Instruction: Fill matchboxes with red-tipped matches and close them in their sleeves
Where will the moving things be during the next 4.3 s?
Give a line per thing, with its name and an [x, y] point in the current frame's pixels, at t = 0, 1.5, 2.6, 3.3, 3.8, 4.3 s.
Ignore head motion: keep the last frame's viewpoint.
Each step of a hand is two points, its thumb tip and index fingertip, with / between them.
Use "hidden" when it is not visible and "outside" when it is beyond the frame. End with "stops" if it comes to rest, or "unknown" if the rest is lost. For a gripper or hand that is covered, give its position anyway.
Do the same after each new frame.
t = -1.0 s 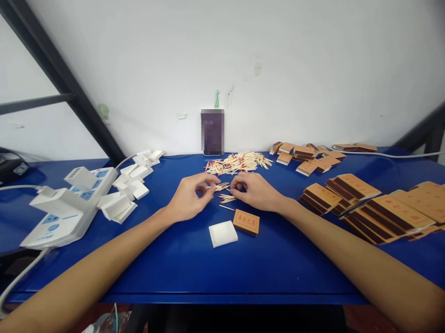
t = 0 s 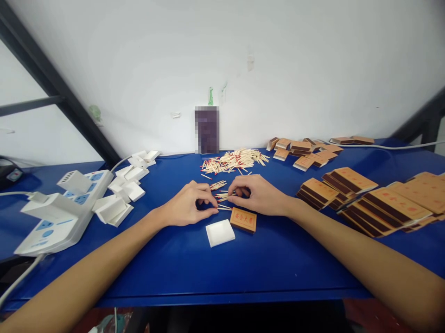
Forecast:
orange matchbox sleeve: [243, 220] [252, 225] [251, 225] [248, 228] stops
bunch of red-tipped matches: [222, 197] [220, 199] [223, 199] [224, 202] [225, 203] [225, 207]
left hand: [218, 211]/[217, 209] [220, 218]/[220, 220] [211, 206]/[218, 203] [219, 208]/[218, 203] [218, 207]/[219, 202] [216, 210]/[219, 207]
right hand: [229, 198]/[231, 199] [228, 205]/[225, 207] [234, 201]/[236, 205] [234, 199]/[229, 201] [236, 200]/[229, 203] [237, 196]/[239, 198]

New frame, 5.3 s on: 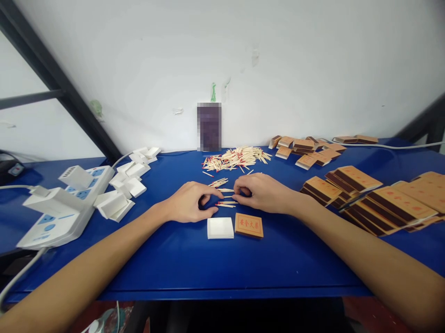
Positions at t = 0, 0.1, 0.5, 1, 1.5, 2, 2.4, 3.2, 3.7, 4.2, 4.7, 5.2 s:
left hand: [216, 209]/[222, 201] [216, 209]/[222, 200] [219, 189]/[219, 190] [218, 192]/[219, 195] [220, 190]/[222, 189] [218, 187]/[224, 187] [218, 194]/[223, 194] [214, 205]/[216, 206] [216, 204]/[218, 202] [210, 193]/[217, 191] [212, 194]/[223, 189] [211, 193]/[221, 183]
right hand: [235, 196]/[239, 198] [235, 196]/[239, 198] [227, 191]/[229, 195] [228, 191]/[233, 193] [223, 185]/[226, 190] [223, 185]/[225, 189] [233, 195]/[234, 199] [231, 200]/[235, 205] [233, 202]/[235, 206] [233, 191]/[230, 191] [239, 191]/[239, 192] [233, 186]/[234, 190]

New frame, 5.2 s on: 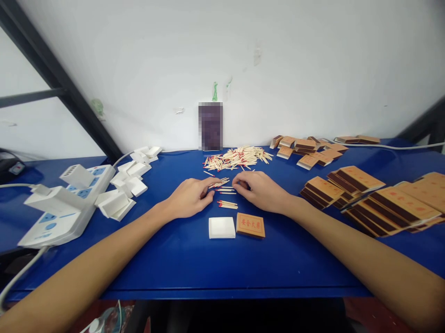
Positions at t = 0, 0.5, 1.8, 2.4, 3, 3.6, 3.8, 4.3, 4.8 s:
left hand: [212, 193]/[222, 183] [211, 191]/[219, 186] [211, 193]/[220, 190] [210, 196]/[216, 198] [206, 186]/[212, 183] [205, 186]/[211, 182] [205, 186]/[211, 185] [209, 189]/[213, 190] [209, 189]/[214, 190]
right hand: [235, 186]/[235, 190] [230, 191]/[232, 194] [231, 188]/[231, 191] [229, 192]/[233, 194] [228, 197]/[232, 199] [227, 188]/[218, 185] [227, 188]/[217, 186] [231, 185]/[228, 188] [229, 185]/[225, 188]

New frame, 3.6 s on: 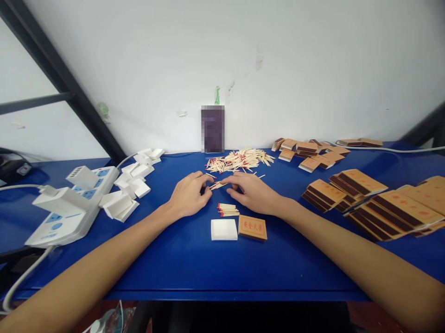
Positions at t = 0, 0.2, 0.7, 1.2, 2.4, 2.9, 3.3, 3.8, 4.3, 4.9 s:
left hand: [208, 188]/[213, 184] [207, 187]/[213, 186] [211, 191]/[216, 192] [211, 190]/[216, 192] [212, 195]/[228, 193] [212, 194]/[226, 197] [217, 194]/[224, 194] [216, 185]/[224, 185] [209, 188]/[208, 190] [210, 183]/[208, 187]
right hand: [229, 190]/[220, 187] [229, 190]/[219, 188] [233, 187]/[230, 190] [231, 187]/[227, 190] [230, 187]/[231, 191] [239, 190]/[235, 191] [239, 192]/[235, 193] [228, 191]/[230, 195] [230, 190]/[221, 185] [230, 191]/[225, 190]

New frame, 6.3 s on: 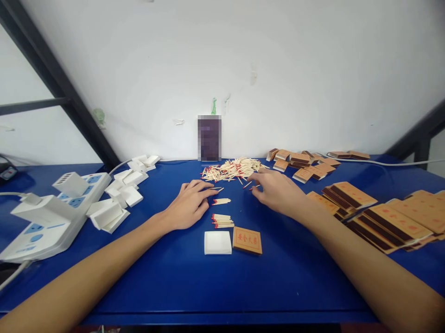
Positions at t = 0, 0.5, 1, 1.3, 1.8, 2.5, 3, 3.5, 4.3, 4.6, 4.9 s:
left hand: [207, 200]/[219, 194] [204, 198]/[213, 184] [204, 197]/[209, 182] [202, 196]/[203, 191] [194, 190]/[199, 190] [203, 191]/[198, 193] [208, 187]/[208, 187] [205, 192]/[202, 195] [206, 192]/[207, 195] [209, 193]/[209, 191] [207, 190]/[210, 190]
right hand: [253, 186]/[247, 183] [255, 186]/[248, 187] [233, 184]/[232, 188] [225, 181]/[220, 180] [217, 183]/[214, 185] [219, 192]/[213, 192] [221, 192]/[217, 196] [226, 190]/[222, 188] [229, 190]/[225, 191] [227, 188]/[223, 191] [227, 191]/[222, 190]

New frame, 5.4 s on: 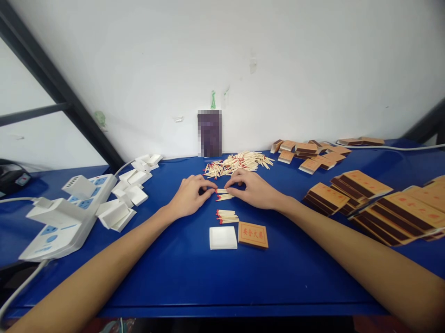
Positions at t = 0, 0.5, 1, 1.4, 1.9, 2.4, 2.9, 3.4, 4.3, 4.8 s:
few red-tipped matches: hidden hidden hidden hidden hidden [234, 179] [231, 180] [229, 184] [224, 189] [224, 189]
left hand: [213, 190]/[218, 190] [211, 193]/[221, 194] [207, 186]/[213, 181] [209, 189]/[217, 178] [210, 189]/[218, 183] [217, 176]/[210, 180] [208, 178]/[205, 182] [209, 181]/[207, 183] [206, 185]/[208, 186] [208, 183]/[204, 186]
right hand: [228, 189]/[225, 190] [228, 203]/[226, 198] [228, 200]/[227, 200] [246, 178]/[243, 174] [241, 179]/[231, 174] [242, 182]/[235, 181] [229, 185]/[232, 187] [238, 186]/[230, 189] [231, 179]/[226, 180] [229, 182]/[224, 183]

